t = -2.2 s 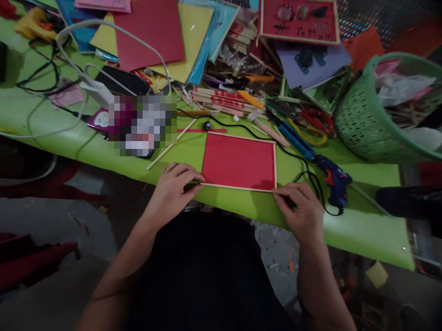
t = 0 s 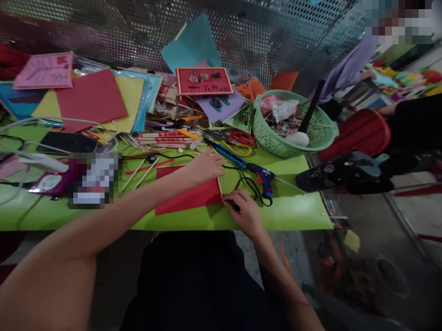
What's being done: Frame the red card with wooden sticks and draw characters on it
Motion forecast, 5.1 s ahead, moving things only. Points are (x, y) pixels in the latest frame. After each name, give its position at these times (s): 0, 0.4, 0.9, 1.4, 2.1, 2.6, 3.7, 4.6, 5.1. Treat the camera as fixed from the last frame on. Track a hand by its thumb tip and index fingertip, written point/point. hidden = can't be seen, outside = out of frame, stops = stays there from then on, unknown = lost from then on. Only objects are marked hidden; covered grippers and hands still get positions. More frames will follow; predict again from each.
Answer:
red card with stick edging: (190, 191) (188, 204) (188, 214) (192, 202) (190, 199) stops
blue hot glue gun: (264, 177) (264, 177) (264, 177) (264, 177) (264, 177) (287, 171) (298, 178) (208, 166) (180, 172)
left hand: (216, 171)/(219, 176) (210, 169)/(211, 177) (173, 177)/(173, 183) (155, 196)/(151, 201) (166, 201)/(172, 183) (166, 202)/(169, 184) (231, 149)/(233, 143) (168, 211)/(172, 194) (167, 212)/(171, 194)
right hand: (227, 201)/(222, 201) (234, 199)/(230, 199) (236, 201)/(233, 200) (233, 200)/(231, 200) (270, 184)/(274, 181) (280, 185)/(288, 181) (290, 192)/(280, 186) (203, 176)/(205, 177) (174, 179)/(186, 185)

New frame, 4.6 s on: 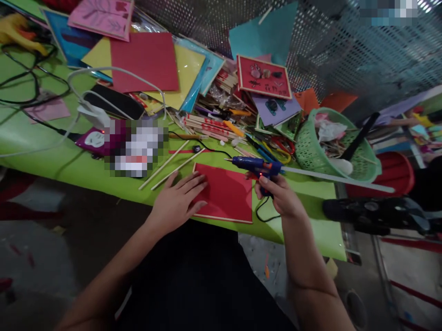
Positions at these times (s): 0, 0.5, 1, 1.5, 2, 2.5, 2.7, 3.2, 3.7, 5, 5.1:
blue hot glue gun: (262, 168) (225, 165) (220, 165) (221, 165) (222, 166) (222, 165) (219, 165) (217, 166) (227, 168) stops
right hand: (258, 177)/(252, 178) (225, 171)/(227, 180) (220, 171)/(225, 179) (220, 172)/(225, 180) (221, 172)/(225, 178) (220, 173)/(226, 179) (218, 173)/(224, 179) (217, 174)/(228, 183) (225, 175)/(233, 183) stops

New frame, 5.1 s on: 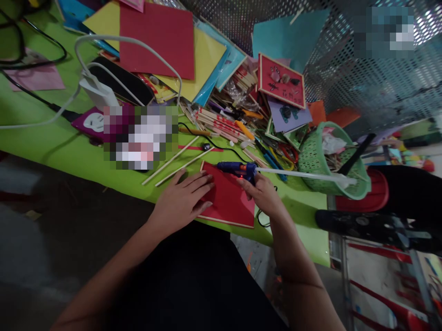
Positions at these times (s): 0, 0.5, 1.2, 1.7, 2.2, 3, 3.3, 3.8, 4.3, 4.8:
blue hot glue gun: (241, 170) (244, 171) (244, 172) (245, 172) (249, 173) (247, 175) (246, 175) (248, 176) (256, 178) (251, 176)
right hand: (236, 178)/(242, 187) (240, 179)/(239, 183) (240, 178)/(239, 181) (241, 180)/(242, 184) (245, 181)/(245, 187) (241, 181)/(245, 192) (241, 181)/(245, 192) (242, 183)/(249, 196) (249, 185)/(249, 192) (246, 184)/(244, 189)

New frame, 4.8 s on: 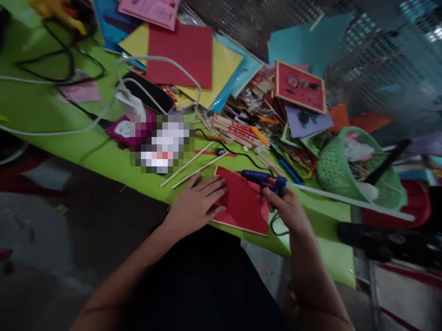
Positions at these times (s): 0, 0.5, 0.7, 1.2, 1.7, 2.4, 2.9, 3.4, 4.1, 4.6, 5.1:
blue hot glue gun: (268, 182) (263, 181) (266, 182) (267, 183) (270, 183) (271, 183) (273, 184) (277, 185) (275, 186) (277, 187) (281, 188)
right hand: (263, 190)/(260, 195) (259, 188)/(257, 193) (260, 188)/(258, 192) (262, 189)/(260, 190) (264, 190)/(260, 191) (265, 190)/(260, 188) (266, 191)/(262, 189) (270, 192)/(266, 193) (268, 193)/(263, 189) (269, 193)/(264, 190) (272, 194)/(268, 194)

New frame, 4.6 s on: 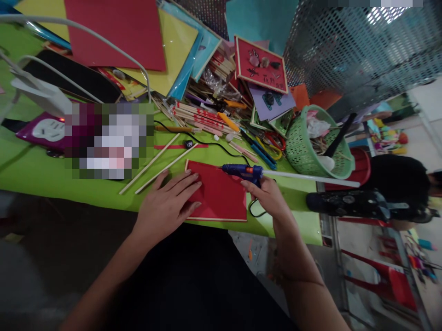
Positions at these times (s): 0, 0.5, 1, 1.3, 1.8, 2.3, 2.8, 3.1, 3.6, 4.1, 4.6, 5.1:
blue hot glue gun: (247, 173) (251, 173) (248, 174) (248, 173) (249, 175) (254, 175) (250, 174) (254, 175) (254, 175) (261, 176) (256, 176) (256, 176)
right hand: (241, 181)/(237, 178) (244, 181)/(241, 182) (243, 181)/(239, 179) (242, 181)/(238, 178) (244, 182)/(240, 180) (247, 183)/(244, 182) (245, 182)/(242, 181) (247, 183)/(244, 182) (248, 183)/(247, 187) (255, 184)/(250, 185) (251, 183)/(247, 185) (251, 183)/(251, 187)

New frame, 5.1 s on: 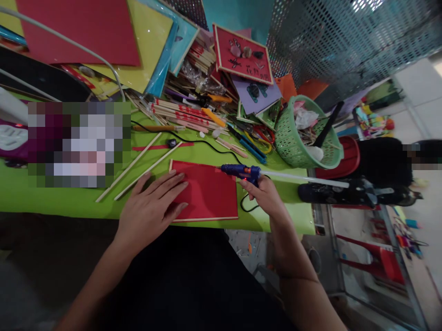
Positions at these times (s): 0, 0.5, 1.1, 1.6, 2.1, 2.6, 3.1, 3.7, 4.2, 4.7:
blue hot glue gun: (244, 173) (246, 173) (252, 174) (250, 173) (254, 174) (254, 174) (259, 175) (253, 176) (260, 175) (260, 175)
right hand: (239, 180)/(240, 184) (240, 180)/(239, 181) (246, 181)/(248, 188) (244, 181)/(245, 185) (248, 182)/(248, 187) (248, 182)/(249, 188) (252, 182)/(258, 192) (247, 182)/(247, 186) (254, 182)/(255, 189) (253, 182)/(253, 187)

